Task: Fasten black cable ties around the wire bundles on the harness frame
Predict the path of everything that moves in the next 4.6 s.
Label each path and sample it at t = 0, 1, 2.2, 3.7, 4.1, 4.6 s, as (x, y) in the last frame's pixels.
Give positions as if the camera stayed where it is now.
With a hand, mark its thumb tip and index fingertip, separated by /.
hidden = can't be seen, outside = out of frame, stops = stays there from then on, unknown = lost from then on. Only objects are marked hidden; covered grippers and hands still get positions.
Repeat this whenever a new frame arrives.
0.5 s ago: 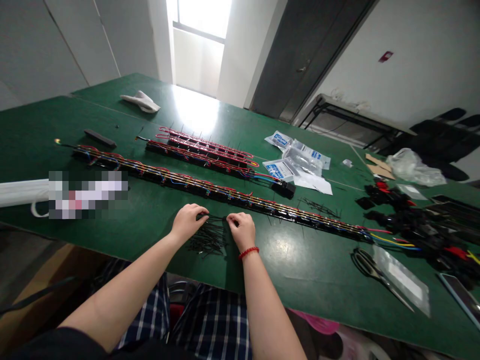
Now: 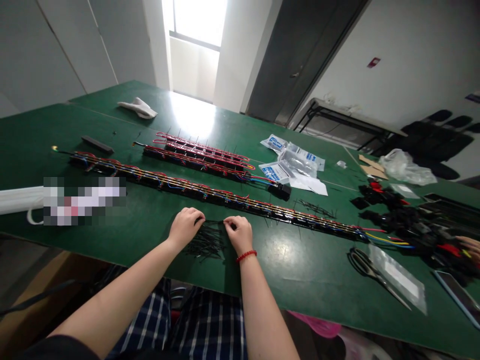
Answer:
black cable tie: (215, 221) (216, 221) (204, 212) (209, 210) (210, 207) (214, 205)
left hand: (204, 218)/(204, 220) (201, 215)/(203, 218) (199, 213)/(200, 213) (205, 211)/(206, 209) (208, 206)/(208, 203) (213, 210)/(212, 205)
right hand: (227, 222)/(224, 224) (229, 221)/(227, 223) (236, 222)/(234, 225) (212, 209)/(210, 207) (211, 208)/(210, 207) (217, 200)/(218, 198)

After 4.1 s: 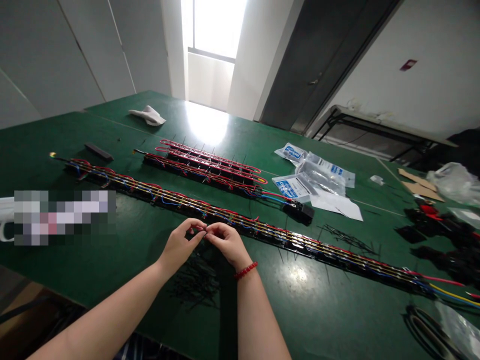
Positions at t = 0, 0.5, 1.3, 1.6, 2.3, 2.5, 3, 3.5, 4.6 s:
black cable tie: (205, 231) (210, 228) (209, 224) (209, 224) (238, 222) (240, 223) (234, 220) hidden (215, 260)
left hand: (203, 230)/(203, 225) (209, 235)/(208, 228) (205, 228)/(206, 226) (204, 228)/(206, 226) (199, 223)/(201, 226) (199, 225)/(201, 226) (200, 225)/(202, 228) (202, 224)/(205, 223) (236, 210)/(232, 213)
right hand: (205, 234)/(205, 231) (214, 223)/(216, 220) (219, 220)/(220, 219) (219, 220)/(220, 221) (244, 216)/(244, 219) (243, 219)/(245, 222) (234, 218)/(234, 218) unknown

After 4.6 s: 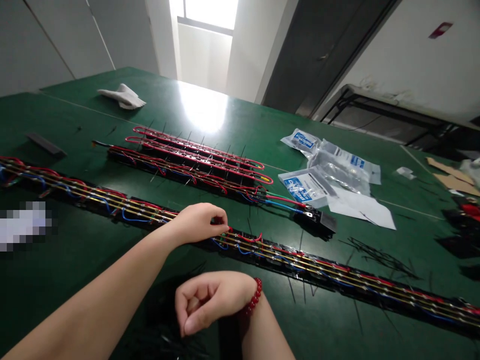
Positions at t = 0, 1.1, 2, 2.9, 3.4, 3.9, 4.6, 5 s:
black cable tie: (185, 335) (179, 323) (177, 316) (176, 316) (175, 316) (174, 318) (172, 320) (172, 328)
left hand: (228, 226)/(223, 229) (218, 250)/(222, 231) (220, 250)/(227, 228) (217, 246)/(230, 224) (215, 240)/(231, 218) (216, 236)/(234, 214) stops
right hand: (189, 337)/(184, 328) (186, 334)/(182, 314) (181, 323)/(182, 309) (178, 319)/(181, 308) (180, 321)/(181, 306) (176, 319)/(180, 311) (177, 319)/(182, 311) (175, 329)/(180, 318)

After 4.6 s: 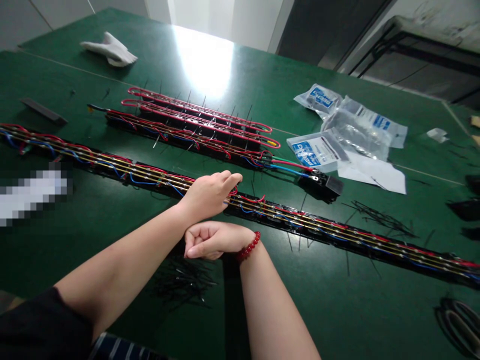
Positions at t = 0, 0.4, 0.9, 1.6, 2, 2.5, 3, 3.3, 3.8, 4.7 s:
left hand: (222, 194)/(236, 181) (221, 197)/(238, 181) (234, 185)/(237, 185) (229, 177)/(233, 176) (230, 176)/(235, 175) (236, 188)/(236, 181) stops

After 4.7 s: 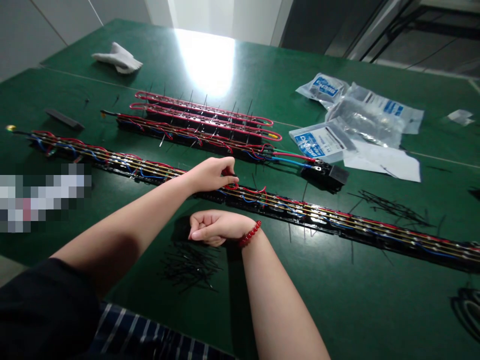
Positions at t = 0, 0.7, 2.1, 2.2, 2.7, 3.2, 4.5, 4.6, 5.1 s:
left hand: (238, 180)/(230, 177) (236, 180)/(232, 179) (236, 183)/(235, 183) (237, 183)/(236, 184) (239, 182)/(236, 183) (238, 182)/(233, 183) (223, 205)/(237, 177) (225, 203)/(236, 180) (226, 201)/(235, 185)

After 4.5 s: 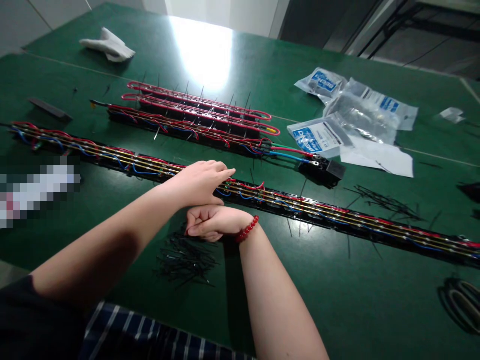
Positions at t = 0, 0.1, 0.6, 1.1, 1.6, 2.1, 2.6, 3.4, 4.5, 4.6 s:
left hand: (220, 200)/(235, 172) (222, 198)/(234, 175) (224, 196)/(233, 179) (224, 197)/(233, 180) (224, 198)/(233, 180) (221, 196)/(231, 179) (221, 195)/(227, 185) (223, 198)/(231, 179) stops

